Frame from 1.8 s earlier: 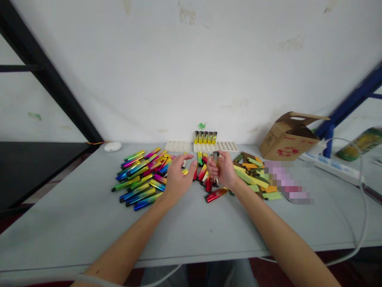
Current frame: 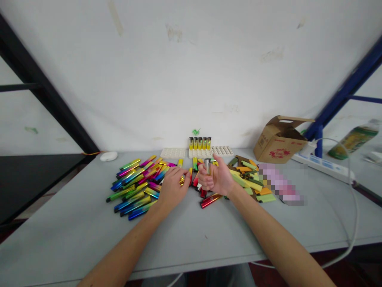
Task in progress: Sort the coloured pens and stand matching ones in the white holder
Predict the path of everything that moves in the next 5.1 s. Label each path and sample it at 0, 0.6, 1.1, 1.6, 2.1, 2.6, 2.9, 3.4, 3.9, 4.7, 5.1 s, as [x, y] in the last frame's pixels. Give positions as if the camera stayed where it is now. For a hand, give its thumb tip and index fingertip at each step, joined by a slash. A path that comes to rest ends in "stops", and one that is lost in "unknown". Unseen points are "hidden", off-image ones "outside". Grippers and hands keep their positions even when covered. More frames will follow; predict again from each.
gold and silver lighter: [207, 168] [217, 158] [220, 157] [218, 149] [212, 145] [212, 143] [210, 143] stops
left hand: [189, 174]/[190, 178] [187, 173]/[189, 176] [188, 172]/[190, 178] [187, 172]/[190, 175] [188, 172]/[190, 177] [190, 175]/[191, 180] [190, 175]/[191, 181] [191, 176]/[192, 179] [191, 178]/[192, 180] [196, 188]/[200, 180] [197, 193]/[200, 186]
right hand: [210, 156]/[208, 172] [216, 149]/[214, 152] [218, 150]/[215, 154] [213, 148]/[215, 154] [209, 144]/[212, 147] [209, 143]/[212, 146] [208, 145]/[212, 147] [207, 151]/[207, 151] [202, 169]/[205, 171] [203, 174]/[201, 172] [206, 178]/[200, 176]

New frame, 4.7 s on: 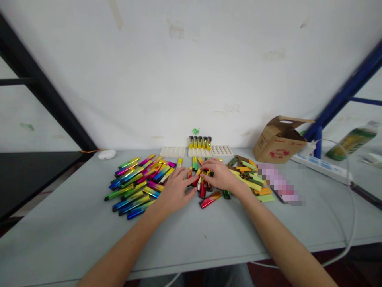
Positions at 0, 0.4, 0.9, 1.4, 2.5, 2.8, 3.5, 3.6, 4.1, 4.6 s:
gold and silver lighter: [199, 183] [199, 183] [200, 182] [199, 171] [210, 166] [210, 165] [214, 167] stops
left hand: [195, 187]/[199, 179] [196, 193]/[200, 185] [199, 188]/[202, 185] [190, 174]/[191, 167] [189, 175]/[189, 165] [187, 173]/[182, 158] [190, 175]/[192, 174] stops
right hand: [203, 174]/[200, 171] [205, 177]/[200, 176] [205, 179]/[197, 180] [199, 172]/[197, 172] [207, 161]/[199, 161] [214, 153]/[200, 161] [213, 157]/[213, 168] [213, 158]/[214, 168] [210, 161]/[211, 169] [212, 156]/[210, 171]

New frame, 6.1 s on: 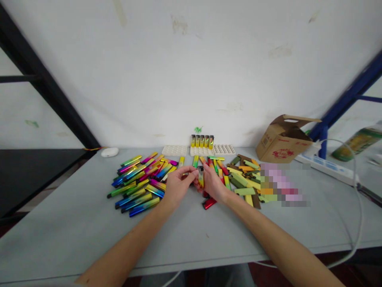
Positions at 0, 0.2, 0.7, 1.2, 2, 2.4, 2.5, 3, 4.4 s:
gold and silver lighter: [202, 176] [201, 176] [201, 176] [200, 176] [200, 173] [213, 168] [216, 166] [224, 163] [200, 167]
left hand: [201, 171]/[198, 174] [200, 171]/[198, 176] [200, 169]/[198, 171] [198, 168]/[197, 175] [193, 163]/[194, 165] [182, 163]/[188, 165] [183, 164]/[188, 166] [190, 172]/[191, 173] [194, 169]/[193, 170]
right hand: [201, 163]/[195, 178] [201, 163]/[194, 179] [201, 161]/[194, 177] [200, 162]/[196, 179] [203, 157]/[197, 174] [215, 152]/[211, 167] [218, 151]/[213, 165] [223, 152]/[228, 171] [197, 172]/[199, 172]

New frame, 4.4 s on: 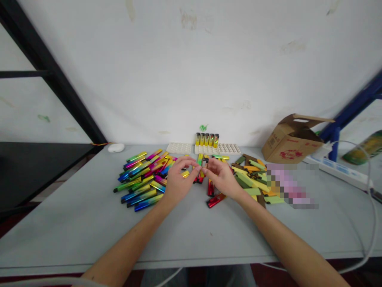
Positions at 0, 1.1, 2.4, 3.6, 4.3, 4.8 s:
gold and silver lighter: [205, 165] [208, 173] [215, 166] [219, 165] [220, 166] [229, 155]
left hand: [199, 167]/[198, 168] [201, 168]/[201, 169] [195, 165]/[194, 160] [193, 172]/[191, 167] [193, 172]/[192, 168] [196, 171]/[196, 164]
right hand: [202, 170]/[204, 170] [208, 158]/[205, 179] [216, 154]/[217, 173] [216, 158]/[218, 170] [217, 158]/[218, 172] [224, 152]/[225, 158]

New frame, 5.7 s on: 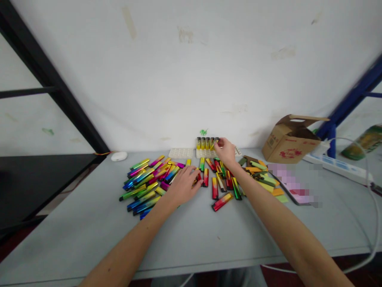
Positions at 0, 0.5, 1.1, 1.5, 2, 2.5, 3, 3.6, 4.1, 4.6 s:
green and yellow lighter: [186, 197] [186, 197] [186, 197] [186, 197] [186, 197] [186, 197] [184, 199] [193, 193] [196, 192] [200, 194]
left hand: [201, 180]/[202, 175] [201, 181]/[202, 175] [201, 181]/[202, 175] [202, 181]/[202, 174] [198, 178]/[199, 171] [197, 178]/[198, 176] [185, 168]/[188, 168] [187, 170]/[189, 169] [188, 172]/[191, 169] [192, 175]/[193, 174]
right hand: [215, 143]/[215, 141] [213, 144]/[214, 142] [214, 143]/[215, 139] [218, 148]/[216, 139] [216, 170]/[212, 169] [211, 180]/[204, 180] [199, 197]/[186, 196] [197, 195]/[193, 190] [199, 192]/[194, 189] [201, 186]/[198, 183]

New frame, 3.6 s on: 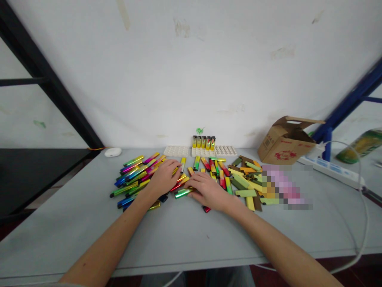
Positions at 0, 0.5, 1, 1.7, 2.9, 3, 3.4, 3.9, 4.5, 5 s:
gold and silver lighter: [183, 164] [183, 164] [183, 164] [189, 165] [189, 165] [192, 167] [195, 172] [206, 169] [221, 164] [218, 167]
left hand: [180, 168]/[183, 168] [181, 170]/[185, 167] [186, 173]/[187, 172] [184, 171]/[189, 169] [186, 167]/[190, 157] [192, 168]/[190, 152] [197, 176]/[194, 158] [187, 169]/[189, 161] [187, 170]/[189, 164] [187, 170]/[188, 160]
right hand: [189, 193]/[186, 189] [191, 191]/[187, 187] [194, 185]/[191, 182] [195, 184]/[192, 181] [199, 177]/[195, 165] [200, 175]/[197, 161] [197, 178]/[194, 174] unknown

